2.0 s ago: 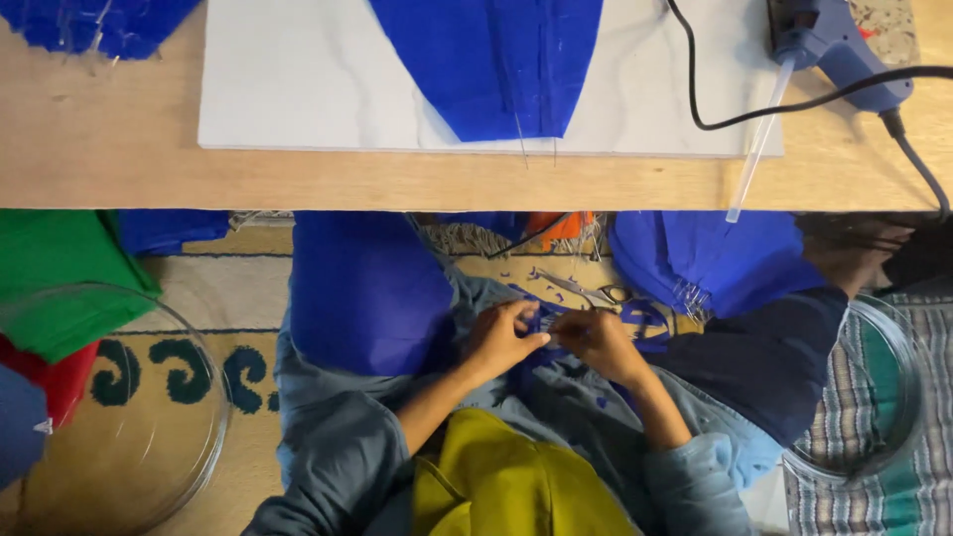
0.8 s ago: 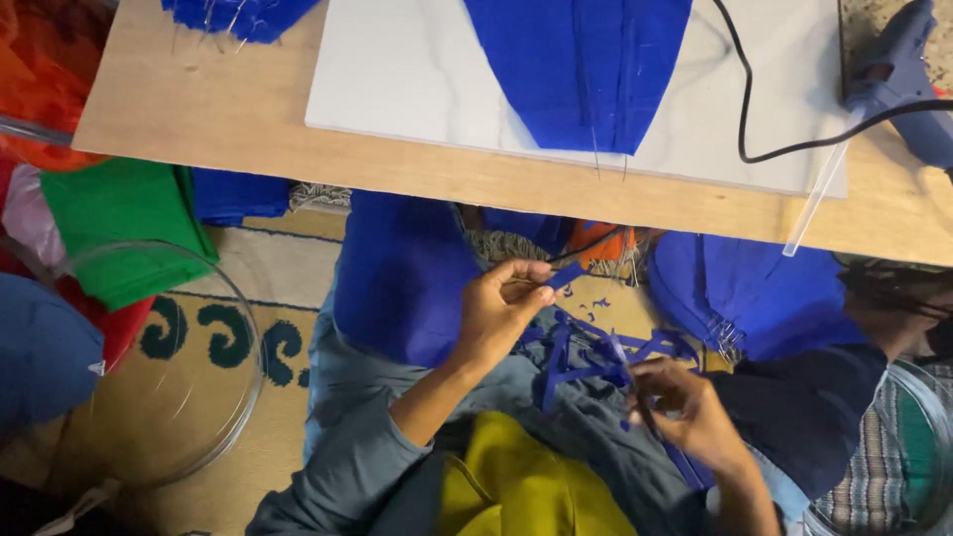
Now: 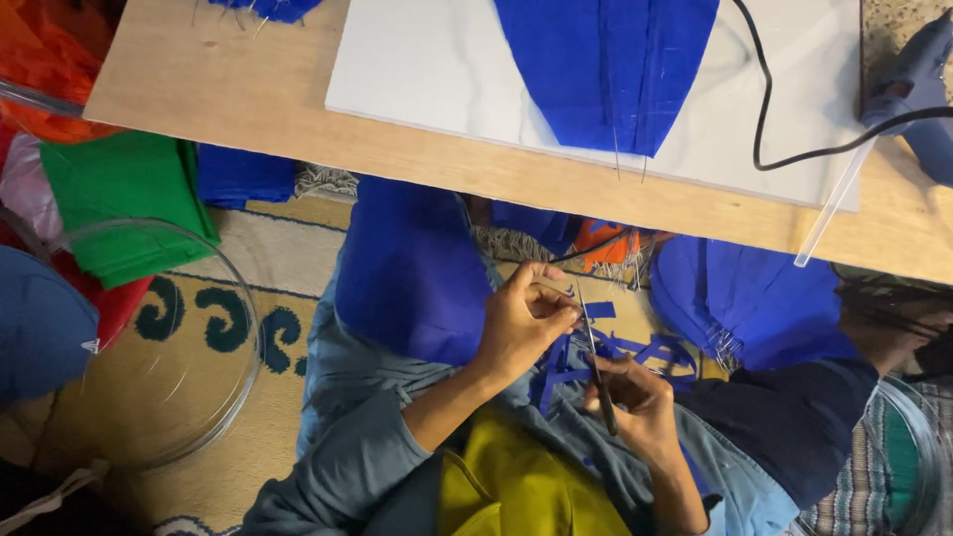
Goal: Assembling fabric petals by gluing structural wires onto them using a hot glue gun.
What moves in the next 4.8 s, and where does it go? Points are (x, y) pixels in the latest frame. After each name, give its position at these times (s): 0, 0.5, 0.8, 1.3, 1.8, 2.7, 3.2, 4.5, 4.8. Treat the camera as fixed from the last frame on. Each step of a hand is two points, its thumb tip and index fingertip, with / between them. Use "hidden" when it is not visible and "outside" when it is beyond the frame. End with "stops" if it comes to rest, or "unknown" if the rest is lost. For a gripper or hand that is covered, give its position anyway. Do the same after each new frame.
metal scissors with dark handles: (596, 365) (597, 369) (621, 346) (624, 319) (625, 335) stops
small blue fabric piece: (587, 310) (593, 319) (596, 319) (582, 310) (591, 32) hidden hidden hidden hidden
blue hot glue gun: (911, 92) (911, 92) (911, 92) (911, 92) (911, 92) (952, 144) (772, 213) (745, 173) (744, 170)
left hand: (574, 316)/(561, 282) (583, 326)/(572, 288) (588, 322)/(575, 290) (574, 313)/(574, 289) (582, 49)/(623, 32) (630, 81)/(646, 22) (634, 96)/(640, 16) stops
right hand: (584, 405)/(590, 362) (584, 407)/(593, 374) (616, 381)/(626, 354) (646, 343)/(650, 328) (662, 383)/(656, 371) (914, 200)/outside (742, 248)/(765, 232) (712, 202)/(753, 174) (710, 201)/(750, 173)

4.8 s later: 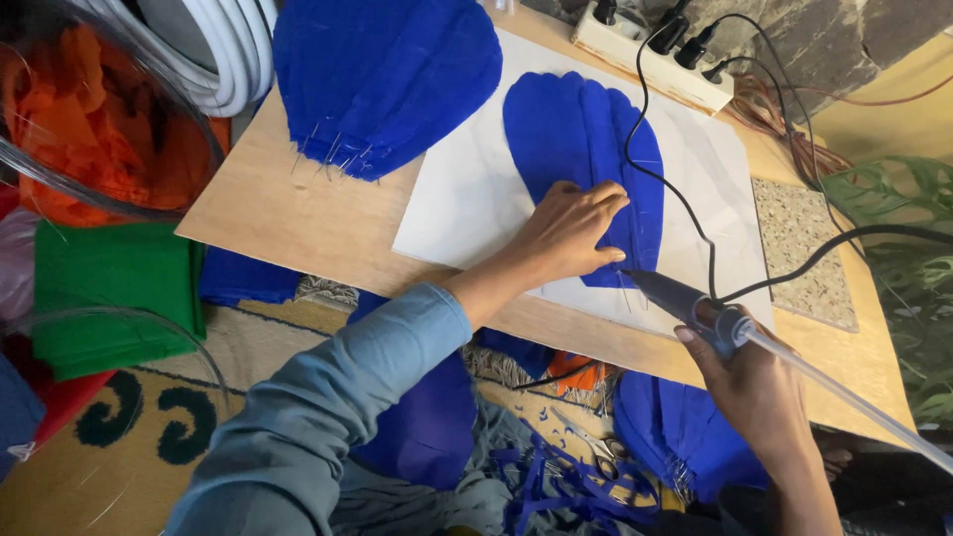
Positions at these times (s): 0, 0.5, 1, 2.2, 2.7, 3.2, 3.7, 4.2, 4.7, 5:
blue hot glue gun: (706, 316) (706, 316) (708, 314) (712, 318) (718, 319) (710, 318) (714, 319) (714, 317) (710, 341) (684, 364)
right hand: (683, 335)/(705, 316) (685, 336)/(710, 317) (688, 335)/(714, 316) (690, 339)/(718, 321) (703, 343)/(729, 327) (698, 343)/(719, 322) (699, 344)/(722, 323) (696, 342)/(721, 324) (700, 360)/(712, 348) (703, 400)/(710, 354)

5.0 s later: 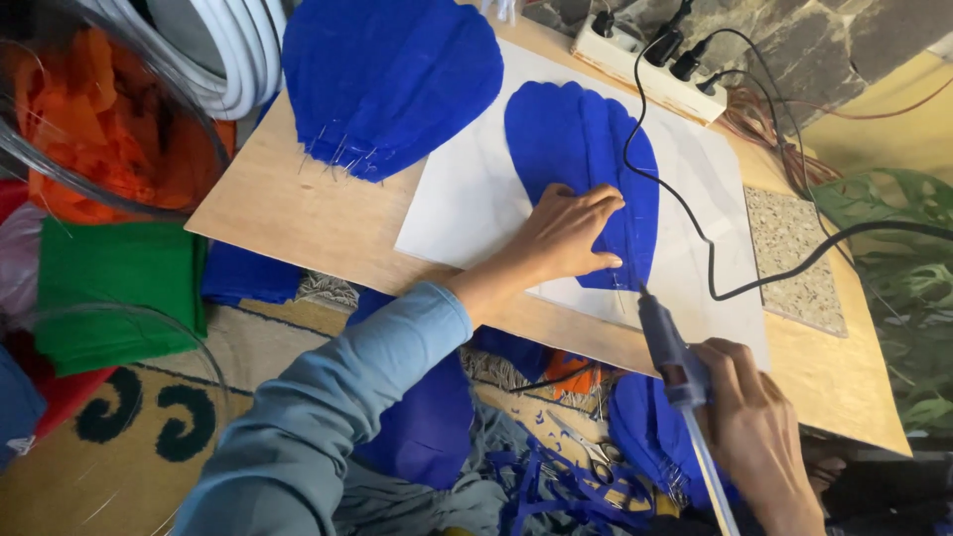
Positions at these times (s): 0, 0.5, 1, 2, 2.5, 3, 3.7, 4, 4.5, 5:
small blue fabric piece: hidden (614, 185) (622, 289) (653, 348) (629, 262) (617, 268) (614, 272) (614, 273) (631, 271) (627, 274)
blue hot glue gun: (675, 362) (805, 341) (799, 299) stops
left hand: (615, 257)/(617, 202) (608, 203)/(625, 177) (611, 301)/(624, 281) (622, 336)/(626, 309) (573, 274)/(606, 256) (576, 276)/(605, 258) (574, 278)/(609, 263) stops
right hand: (693, 398)/(700, 353) (810, 389)/(829, 352) (808, 352)/(827, 302) (654, 353)/(652, 348) (646, 264)/(633, 259) (631, 266)/(621, 264) (628, 269)/(616, 269) (650, 273)/(621, 273) (677, 282)/(626, 270) (673, 300)/(628, 280)

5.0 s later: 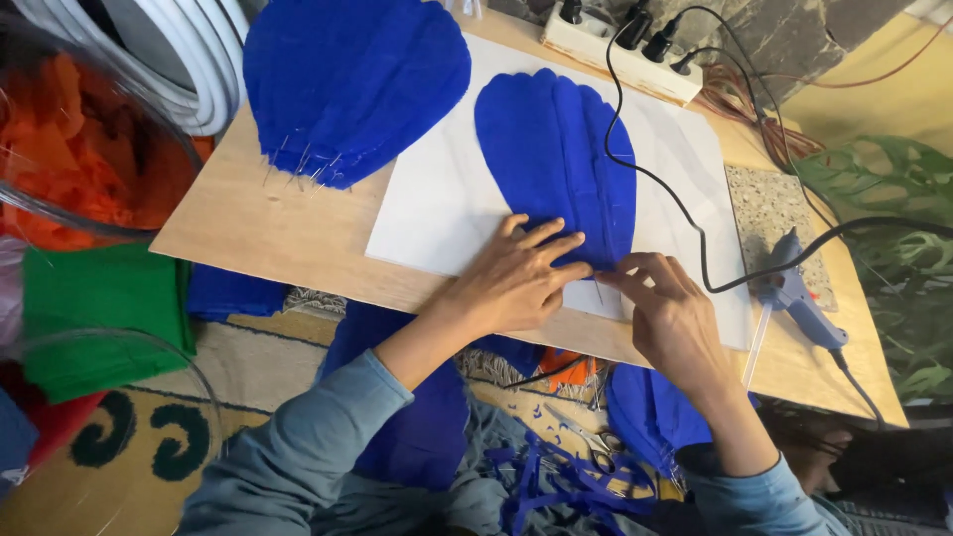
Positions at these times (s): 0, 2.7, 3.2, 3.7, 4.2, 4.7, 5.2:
blue fabric petal with wires: (561, 164) (546, 214) (583, 237) (575, 186) stops
left hand: (552, 284)/(588, 266) (598, 228)/(584, 183) (585, 212)/(558, 199) (650, 310)/(674, 302) (489, 434)/(515, 432) (475, 436)/(496, 435) (487, 426)/(510, 418)
right hand: (650, 297)/(601, 278) outside (595, 469)/(590, 468) (524, 391)/(528, 388) (499, 444)/(499, 442) (516, 404)/(517, 407) (516, 405)/(516, 402)

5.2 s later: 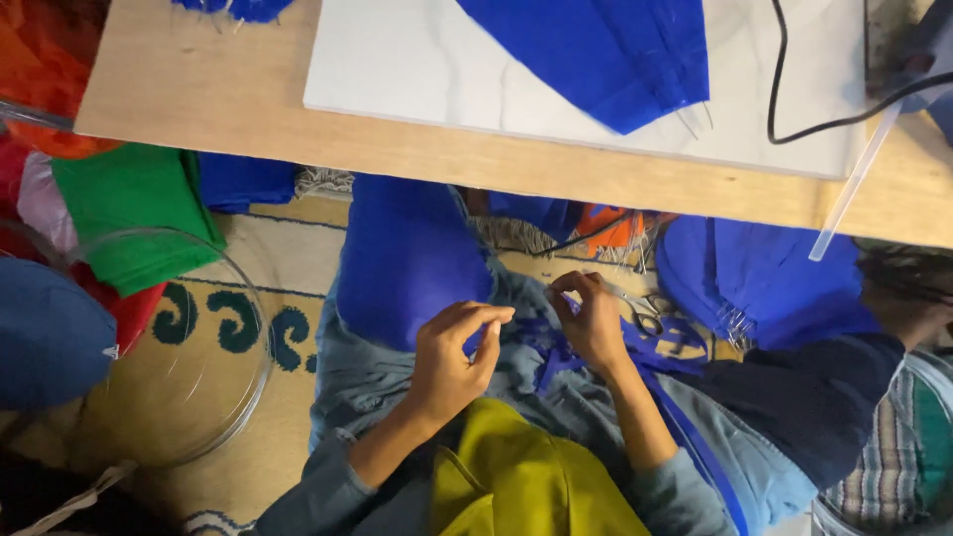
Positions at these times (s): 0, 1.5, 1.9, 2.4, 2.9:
short thin wire: (567, 296) (559, 254) (568, 259) (556, 255) (555, 261)
left hand: (492, 322)/(518, 314) (553, 239)/(555, 216) (566, 248)/(567, 223) (549, 236)/(551, 213) (552, 240)/(549, 227)
right hand: (553, 296)/(552, 293) (568, 298)/(566, 273) (571, 297)/(571, 270) (567, 292)/(566, 268) (564, 294)/(561, 272)

